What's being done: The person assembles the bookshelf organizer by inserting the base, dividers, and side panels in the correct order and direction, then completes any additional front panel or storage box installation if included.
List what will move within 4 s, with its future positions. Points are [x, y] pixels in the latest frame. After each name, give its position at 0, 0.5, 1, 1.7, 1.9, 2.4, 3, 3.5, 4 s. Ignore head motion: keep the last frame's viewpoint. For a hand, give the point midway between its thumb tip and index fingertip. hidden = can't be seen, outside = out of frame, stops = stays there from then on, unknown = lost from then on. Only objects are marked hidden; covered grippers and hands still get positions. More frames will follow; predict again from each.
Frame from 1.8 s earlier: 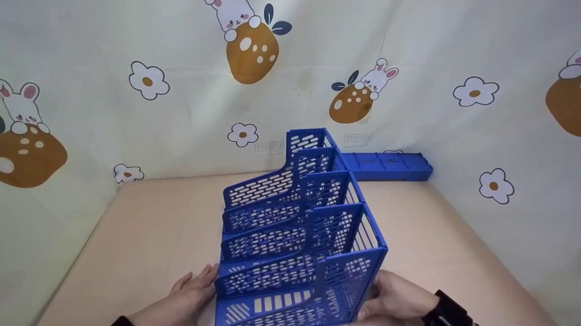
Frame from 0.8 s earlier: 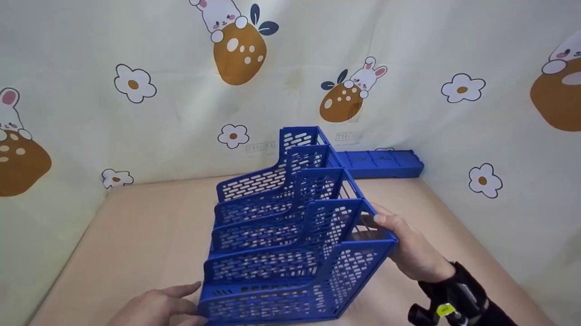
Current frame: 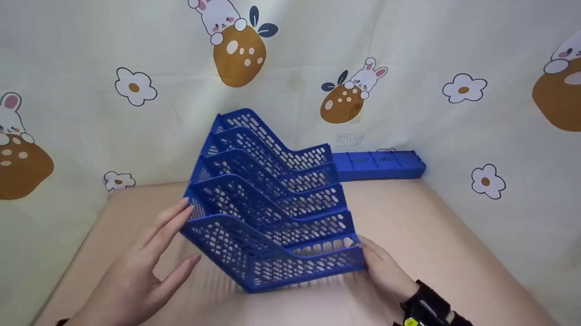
blue mesh file organizer rack: [271, 206] [278, 215] [277, 213] [281, 217] stops
left hand: [192, 238] [214, 221] [204, 204] [210, 208] [198, 157] [216, 144] [212, 147] [210, 142] [203, 187]
right hand: [349, 240] [346, 223] unknown

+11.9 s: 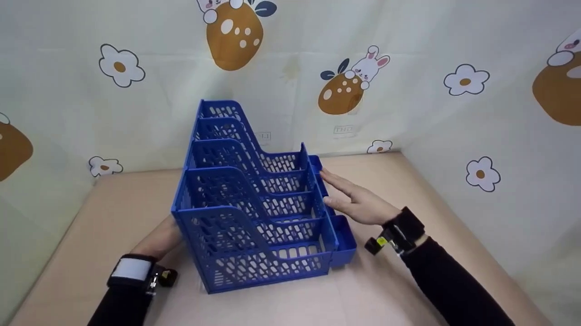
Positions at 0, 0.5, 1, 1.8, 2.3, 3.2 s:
blue mesh file organizer rack: [250, 206] [251, 205] [251, 206] [238, 203] [263, 193] [281, 177]
long blue compartment tray: [334, 217] [331, 218] [331, 221] [322, 242] [297, 278] [288, 246]
right hand: [320, 189] [309, 197] [308, 200] [313, 219] [292, 272] [350, 223]

